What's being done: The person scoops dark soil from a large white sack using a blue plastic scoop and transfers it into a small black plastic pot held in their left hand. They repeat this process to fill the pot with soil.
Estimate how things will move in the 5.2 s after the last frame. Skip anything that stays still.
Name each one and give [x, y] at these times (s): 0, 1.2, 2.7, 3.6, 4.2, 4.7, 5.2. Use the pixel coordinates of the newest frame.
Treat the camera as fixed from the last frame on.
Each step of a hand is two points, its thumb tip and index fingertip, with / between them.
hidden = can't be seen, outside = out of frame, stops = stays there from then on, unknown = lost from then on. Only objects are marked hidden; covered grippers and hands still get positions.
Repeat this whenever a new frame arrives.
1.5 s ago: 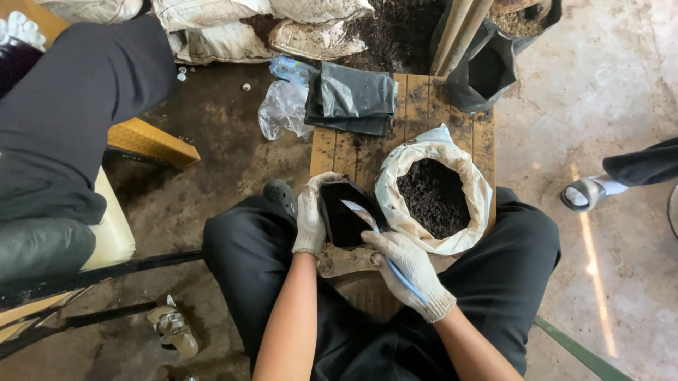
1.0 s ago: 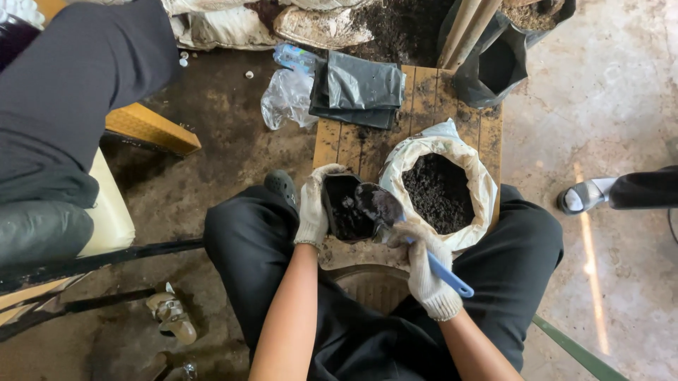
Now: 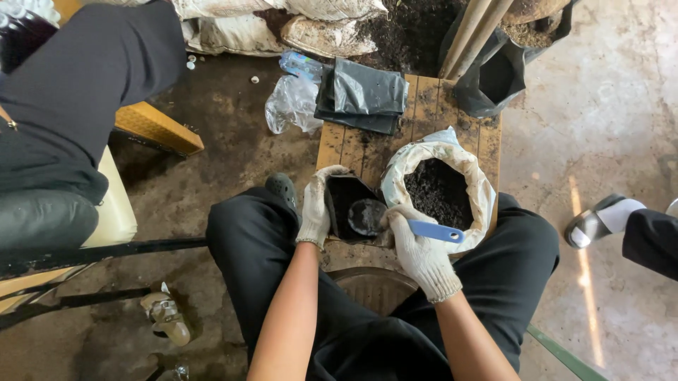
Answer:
blue plastic scoop: [398, 224] [378, 209] [355, 232] [352, 225] [354, 232] [356, 240] [359, 242]
left hand: [312, 176]/[346, 172] [316, 173]/[347, 170] [327, 186]/[353, 185] [351, 207]/[345, 188] [344, 201]/[339, 186] [343, 194]/[336, 184] [340, 193]/[333, 185]
right hand: [391, 216]/[381, 227] [370, 198]/[363, 210] [355, 257]/[361, 236] [340, 228]/[360, 236] [357, 260]/[359, 233] [362, 270]/[363, 233] [366, 272]/[364, 237]

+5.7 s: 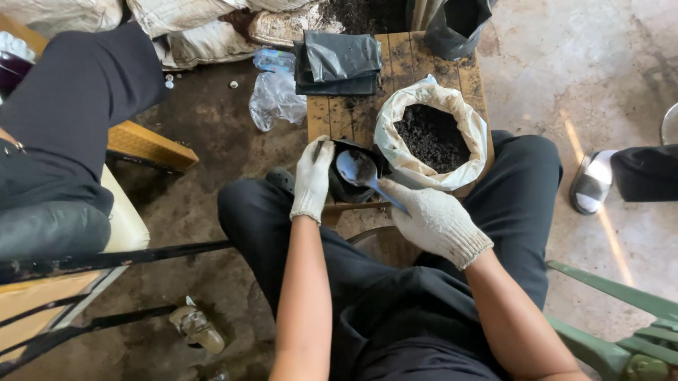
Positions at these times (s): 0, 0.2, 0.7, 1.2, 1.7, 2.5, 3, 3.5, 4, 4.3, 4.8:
blue plastic scoop: [374, 184] [380, 180] [375, 186] [383, 183] [380, 184] [388, 178] [375, 184] [376, 186] [372, 186] [377, 184] [390, 178]
left hand: [332, 142]/[326, 137] [353, 150]/[329, 138] [352, 149]/[331, 142] [357, 157]/[324, 139] [338, 157]/[323, 139] [347, 162]/[327, 142] [312, 140]/[315, 135] [367, 167]/[321, 131] [367, 167]/[320, 128] [335, 151]/[313, 136] [343, 156]/[321, 140]
right hand: [392, 207]/[378, 177] [391, 196]/[381, 171] [381, 198]/[387, 195] [396, 195]/[397, 192] [390, 195]/[395, 195] [408, 189]/[402, 189] [400, 204]/[388, 178] [391, 203]/[395, 197] [384, 204]/[393, 200] [392, 201]/[397, 194] [400, 195]/[401, 185]

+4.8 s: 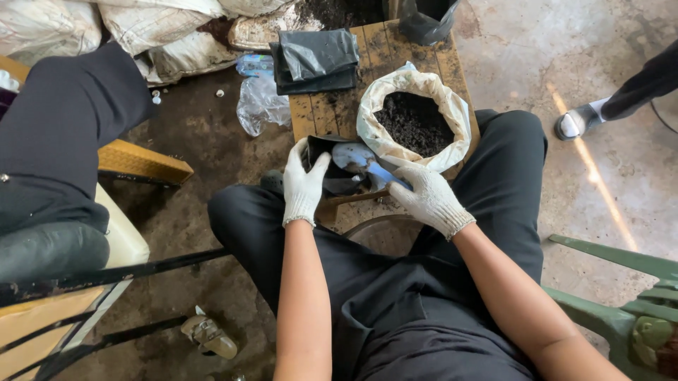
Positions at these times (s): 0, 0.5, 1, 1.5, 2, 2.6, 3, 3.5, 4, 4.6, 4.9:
blue plastic scoop: [374, 168] [370, 174] [371, 169] [373, 169] [371, 170] [376, 167] [355, 170] [348, 160] [339, 165] [403, 147] [435, 120]
left hand: [326, 152]/[304, 138] [339, 152]/[304, 138] [337, 157]/[305, 137] [336, 156]/[306, 140] [323, 146]/[304, 137] [284, 144]/[300, 125] [282, 149]/[300, 126] [281, 148]/[293, 131] [290, 144]/[312, 133] [293, 140]/[291, 131] [297, 137]/[295, 134]
right hand: [385, 184]/[387, 175] [388, 185]/[384, 185] [390, 183]/[387, 184] [387, 185]/[387, 172] [390, 186]/[387, 173] [401, 177]/[388, 162] [363, 173]/[358, 168] [354, 163]/[361, 167] [348, 178]/[354, 178] [422, 159]/[416, 147] [439, 131]/[446, 132]

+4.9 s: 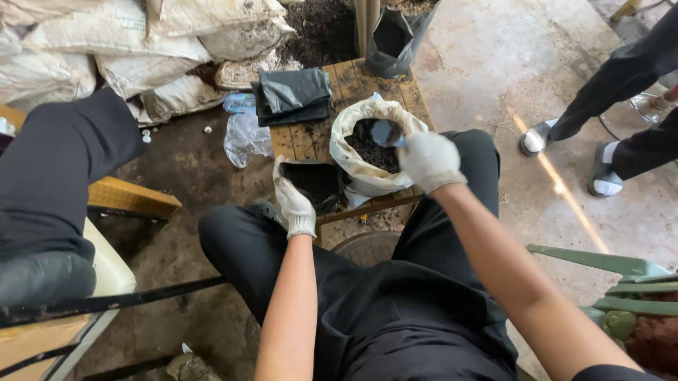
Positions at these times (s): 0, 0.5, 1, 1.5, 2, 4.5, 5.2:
blue plastic scoop: [397, 140] [408, 140] [401, 144] [392, 136] [396, 157] [399, 153] [398, 128]
left hand: [274, 159]/[274, 159] [273, 157]/[276, 161] [271, 155]/[276, 161] [274, 157]/[278, 162] [272, 158]/[276, 159] [284, 209]/[279, 169] [279, 176]/[279, 161]
right hand: [402, 149]/[408, 150] [411, 153]/[420, 154] [404, 158]/[408, 154] [395, 159]/[398, 147] [405, 171]/[403, 157] [403, 166]/[394, 146] [390, 102]/[387, 125]

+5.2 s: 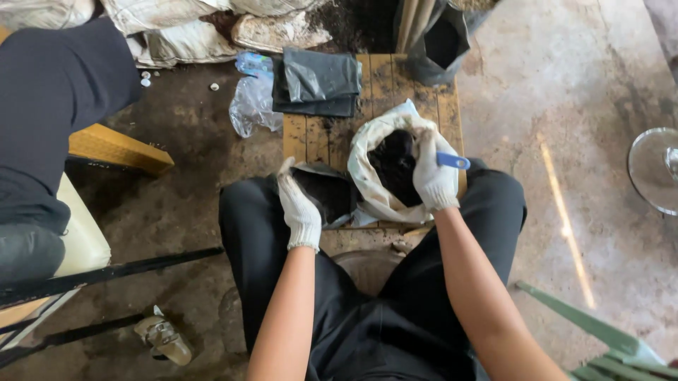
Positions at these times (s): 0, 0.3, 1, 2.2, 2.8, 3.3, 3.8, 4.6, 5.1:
blue plastic scoop: [429, 159] [436, 165] [446, 152] [463, 168] [411, 176] [343, 190] [358, 180] [347, 182] [334, 178]
left hand: [285, 176]/[288, 159] [284, 173]/[292, 156] [278, 172]/[301, 156] [325, 152]/[325, 148] [274, 166]/[272, 150] [296, 165]/[293, 151] [288, 162]/[293, 147] [269, 163]/[290, 143] [253, 157]/[290, 141]
right hand: [428, 128]/[418, 151] [424, 139]/[418, 167] [435, 143]/[428, 167] [487, 140]/[454, 173] [420, 158]/[399, 173] [342, 196]/[332, 179] [351, 175]/[344, 188] [351, 194]/[343, 185] [340, 189]/[332, 187]

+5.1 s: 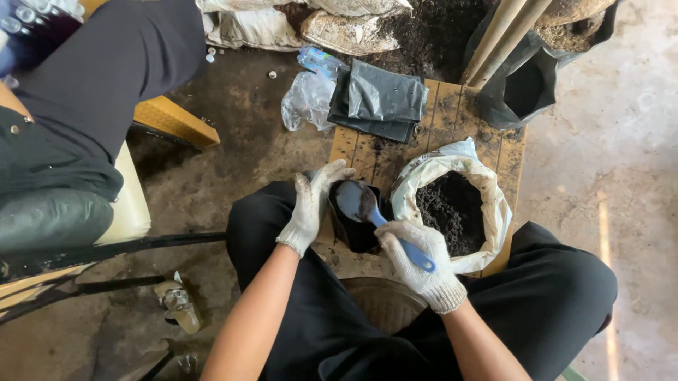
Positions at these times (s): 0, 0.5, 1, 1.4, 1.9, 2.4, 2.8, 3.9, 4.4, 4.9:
blue plastic scoop: [381, 222] [382, 226] [390, 226] [390, 225] [390, 224] [390, 234] [386, 232] [386, 223] [520, 227] [502, 235]
left hand: [302, 174]/[341, 162] [310, 168]/[360, 162] [307, 170]/[357, 162] [309, 166]/[359, 161] [308, 168]/[356, 163] [305, 172]/[354, 163] [302, 170]/[353, 161] [305, 167]/[356, 163] [298, 171]/[339, 166] [319, 214]/[323, 192]
right hand: [386, 236]/[377, 230] [393, 229]/[383, 238] [390, 226]/[383, 230] [388, 231]/[381, 236] [391, 232]/[385, 234] [390, 237]/[381, 241] [385, 236]/[376, 241] [374, 217]/[368, 227] [590, 215]/[507, 216] [539, 207]/[492, 226]

